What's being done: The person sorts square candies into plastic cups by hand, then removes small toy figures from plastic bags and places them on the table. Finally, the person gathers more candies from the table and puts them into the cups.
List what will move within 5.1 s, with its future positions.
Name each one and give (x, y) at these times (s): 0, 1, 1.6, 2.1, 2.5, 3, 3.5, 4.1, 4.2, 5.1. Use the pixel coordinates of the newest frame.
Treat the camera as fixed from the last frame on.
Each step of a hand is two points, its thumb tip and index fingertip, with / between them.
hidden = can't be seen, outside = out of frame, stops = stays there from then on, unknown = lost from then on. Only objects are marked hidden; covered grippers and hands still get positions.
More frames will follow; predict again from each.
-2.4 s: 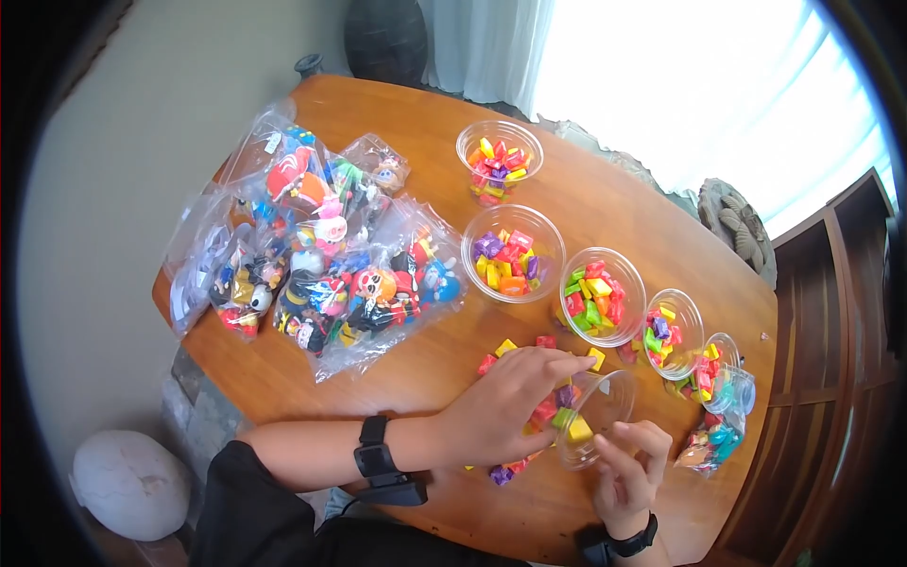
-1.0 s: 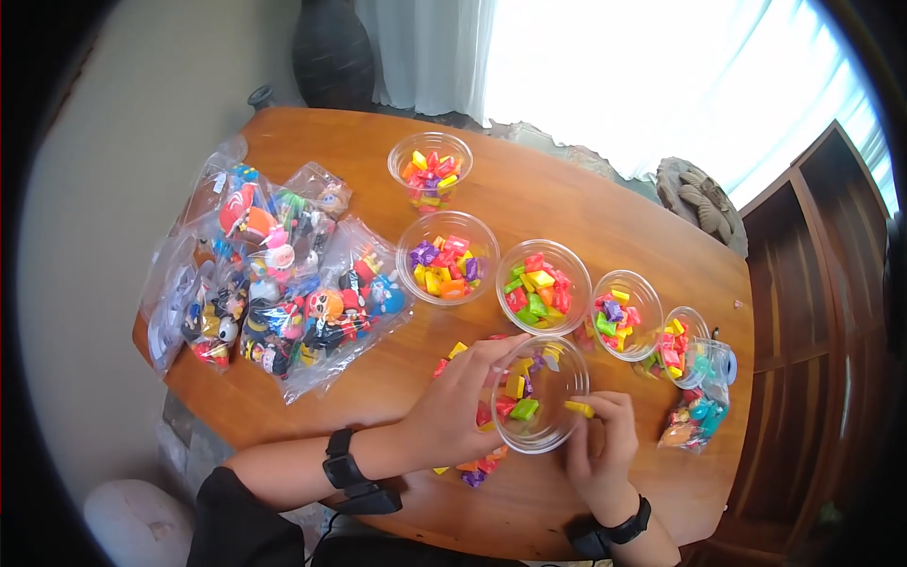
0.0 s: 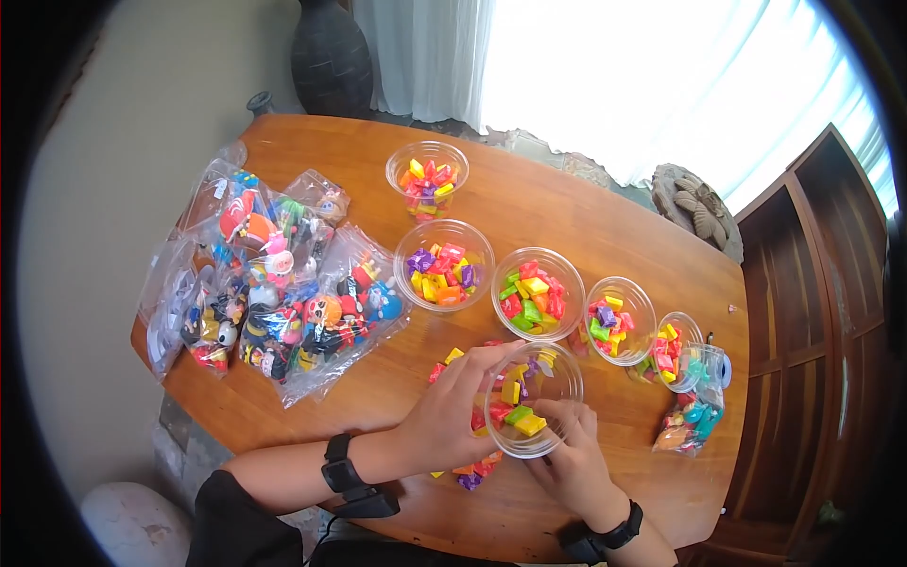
clear plastic cup: (530, 400) (538, 409) (533, 401) (525, 396) (528, 394) (537, 404) (524, 388) (517, 380) (523, 388) (518, 379)
yellow square candy: (530, 424) (532, 429) (533, 424) (531, 420) (531, 420) (534, 426) (532, 416) (529, 407) (531, 412) (527, 404)
orange square candy: hidden (560, 422) (515, 376) (510, 369) (510, 371) (516, 379) hidden hidden hidden hidden
orange square candy: hidden hidden hidden hidden hidden (533, 398) (509, 370) (503, 364) stops
yellow square candy: hidden hidden hidden hidden hidden hidden hidden hidden (586, 411) (504, 399)
left hand: (521, 437)/(518, 345) (520, 431)/(525, 354) (514, 430)/(518, 343) (515, 431)/(517, 338) (511, 432)/(517, 341) (523, 436)/(528, 353) (522, 430)/(509, 338) (524, 425)/(505, 332) (518, 425)/(511, 337) (522, 424)/(503, 330)
right hand: (523, 449)/(523, 420) (578, 438)/(593, 416) (531, 437)/(532, 385) (518, 441)/(514, 408) (554, 425)/(557, 403) (572, 434)/(588, 411) (509, 441)/(511, 406) (540, 423)/(557, 397) (564, 422)/(587, 400) (502, 471)/(505, 439)

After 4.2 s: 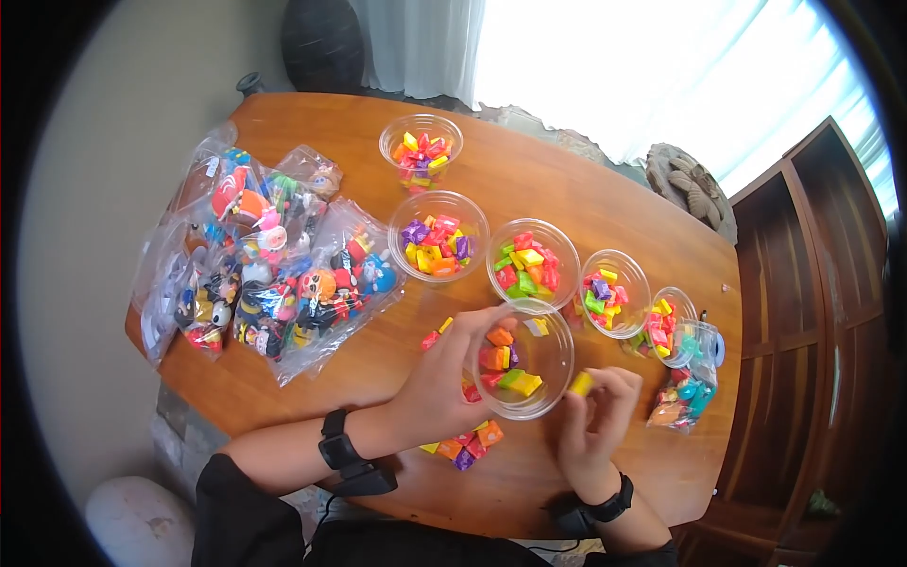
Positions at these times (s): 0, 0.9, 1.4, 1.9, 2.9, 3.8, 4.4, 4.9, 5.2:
clear plastic cup: (519, 360) (513, 351) (532, 380) (526, 372) (516, 356) (532, 385) (529, 376) (509, 346) (513, 349)
yellow square candy: (581, 384) (500, 371) (505, 390) (498, 385) (484, 374) (486, 383) hidden hidden hidden
orange square candy: (490, 434) (496, 425) (531, 371) (528, 363) (522, 347) (531, 363) hidden hidden hidden
orange square candy: hidden hidden hidden (502, 426) (487, 349) hidden hidden hidden hidden
red square candy: hidden (479, 442) (479, 442) (479, 442) (479, 442) (574, 430) (524, 386) (490, 364) hidden
left hand: (514, 398)/(506, 308) (518, 397)/(499, 301) (512, 409)/(526, 331) unknown
right hand: (559, 395)/(582, 373) (498, 445)/(501, 412) (545, 424)/(571, 398) (505, 437)/(513, 406) (494, 452)/(494, 422) (555, 431)/(576, 422) (543, 429)/(549, 399) (487, 455)/(483, 419) (484, 451)/(476, 432)

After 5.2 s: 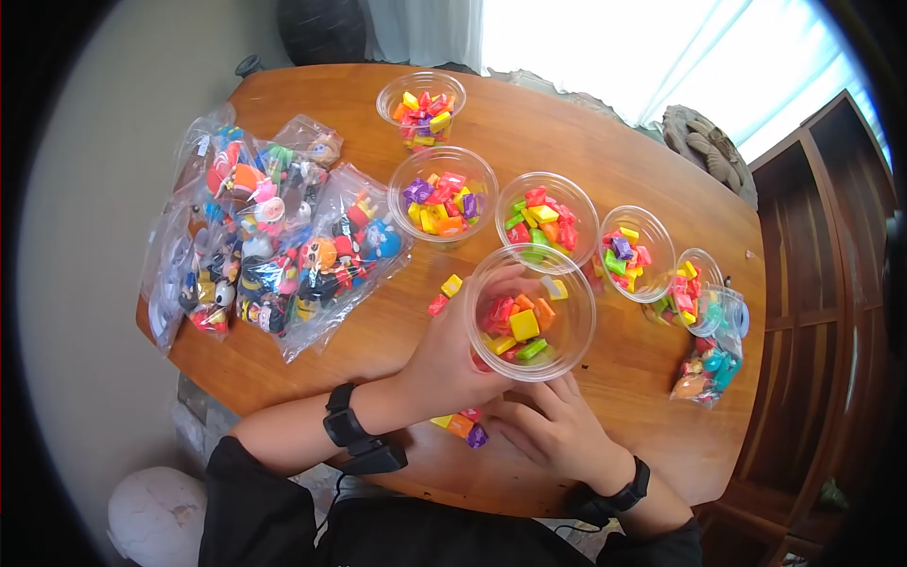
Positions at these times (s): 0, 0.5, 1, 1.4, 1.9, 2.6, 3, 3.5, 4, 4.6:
clear plastic cup: (527, 315) (534, 319) (534, 321) (538, 328) (551, 355) (540, 322) (541, 320) (539, 318) (555, 351) (563, 369)
yellow square candy: hidden (516, 393) (540, 402) (562, 410) (552, 378) (527, 332) (528, 335) (527, 333) (539, 360) hidden
orange square candy: hidden hidden hidden hidden hidden hidden hidden hidden (629, 373) (562, 374)
left hand: (536, 370)/(518, 267) (533, 373)/(521, 273) (533, 373)/(522, 272) (532, 370)/(528, 273) (522, 380)/(541, 295) (535, 377)/(520, 271) (531, 371)/(518, 267) (533, 373)/(519, 273) (529, 394)/(545, 299) (530, 410)/(552, 325)
right hand: (499, 426)/(489, 405) (517, 404)/(531, 369) (523, 397)/(534, 371) (543, 414)/(558, 398) (565, 403)/(580, 390) (528, 392)/(532, 363) (521, 405)/(518, 383) (537, 388)/(537, 367) (606, 377)/(636, 367) (527, 426)/(608, 325)

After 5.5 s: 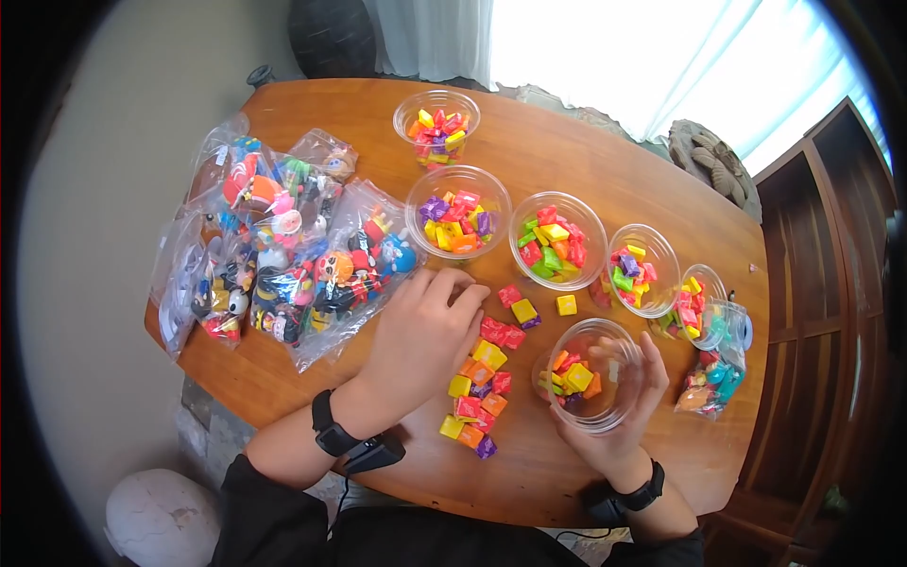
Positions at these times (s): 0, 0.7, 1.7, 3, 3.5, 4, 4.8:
clear plastic cup: (590, 376) (579, 377) (576, 381) (574, 381) (568, 383) (569, 381) hidden
red square candy: hidden hidden hidden (486, 308) (489, 322) (492, 333) (491, 324)
left hand: (475, 316)/(482, 293) (503, 350)/(518, 327) (494, 346)/(512, 336) (488, 323)/(493, 295) (504, 357)/(536, 342) (487, 343)/(488, 320) (493, 334)/(490, 317)
right hand: (542, 408)/(648, 335) (539, 411)/(624, 334) (533, 415)/(625, 339) (535, 412)/(620, 336) stops

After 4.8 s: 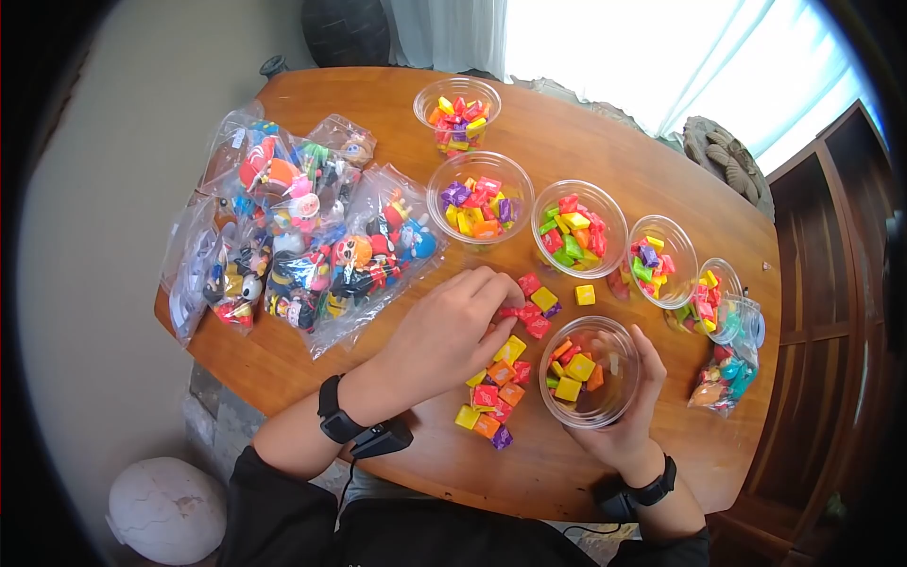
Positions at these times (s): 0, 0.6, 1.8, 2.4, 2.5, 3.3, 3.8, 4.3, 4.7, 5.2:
yellow square candy: hidden hidden (567, 387) (567, 388) (568, 388) (569, 389) (564, 386) (566, 386) (575, 386) (590, 389)
red square candy: (512, 312) (511, 310) (554, 373) (555, 374) (555, 374) hidden hidden hidden hidden hidden
red square candy: (529, 313) (529, 313) (529, 313) (529, 313) (520, 334) (599, 378) (612, 381) (632, 380) (672, 373) (722, 379)
red square candy: (529, 283) (529, 283) (529, 283) (529, 283) (529, 283) (529, 283) (525, 300) (523, 316) (573, 348) (584, 348)
left hand: (513, 321)/(511, 304) (501, 318)/(507, 300) (522, 333)/(530, 304) (525, 339)/(520, 316) (523, 340)/(517, 318) (532, 364)/(557, 365) (512, 308)/(536, 286) (523, 324)/(536, 310) (530, 314)/(555, 287) (535, 333)/(550, 302)

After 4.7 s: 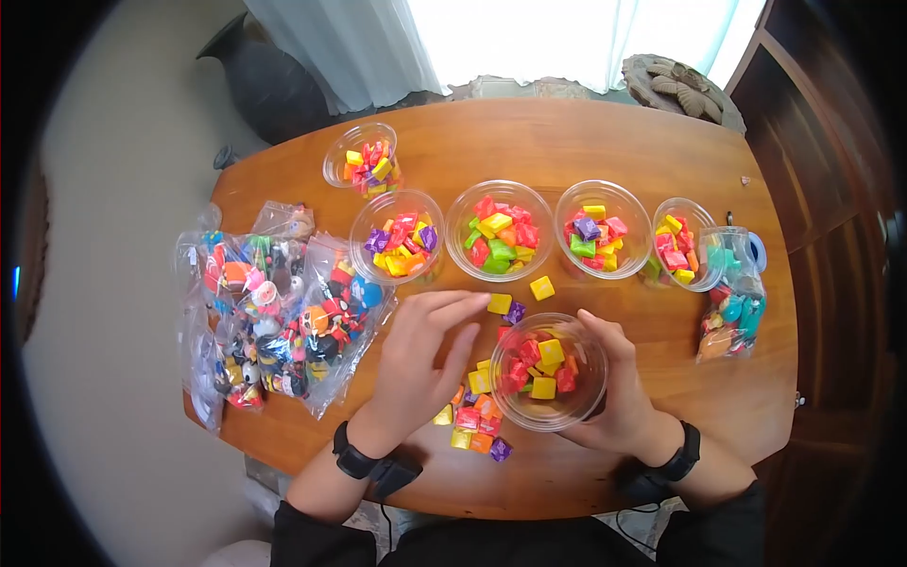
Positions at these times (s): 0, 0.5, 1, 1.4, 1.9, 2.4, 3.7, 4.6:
red square candy: (565, 380) (597, 377) (595, 383) hidden hidden hidden hidden hidden
yellow square candy: (499, 303) (506, 320) (469, 321) (556, 392) (556, 392) (558, 396) stops
red square candy: (507, 337) (507, 337) (507, 337) (507, 337) (497, 361) (550, 377) stops
yellow square candy: (486, 369) (486, 369) (486, 369) (486, 369) (486, 369) (486, 369) (479, 366) (526, 369)
left hand: (475, 331)/(482, 300) (499, 343)/(502, 309) (473, 337)/(471, 321) (487, 355)/(494, 327) (493, 365)/(487, 343) (488, 361)/(486, 328) (481, 379)/(477, 354) (465, 399)/(480, 359)

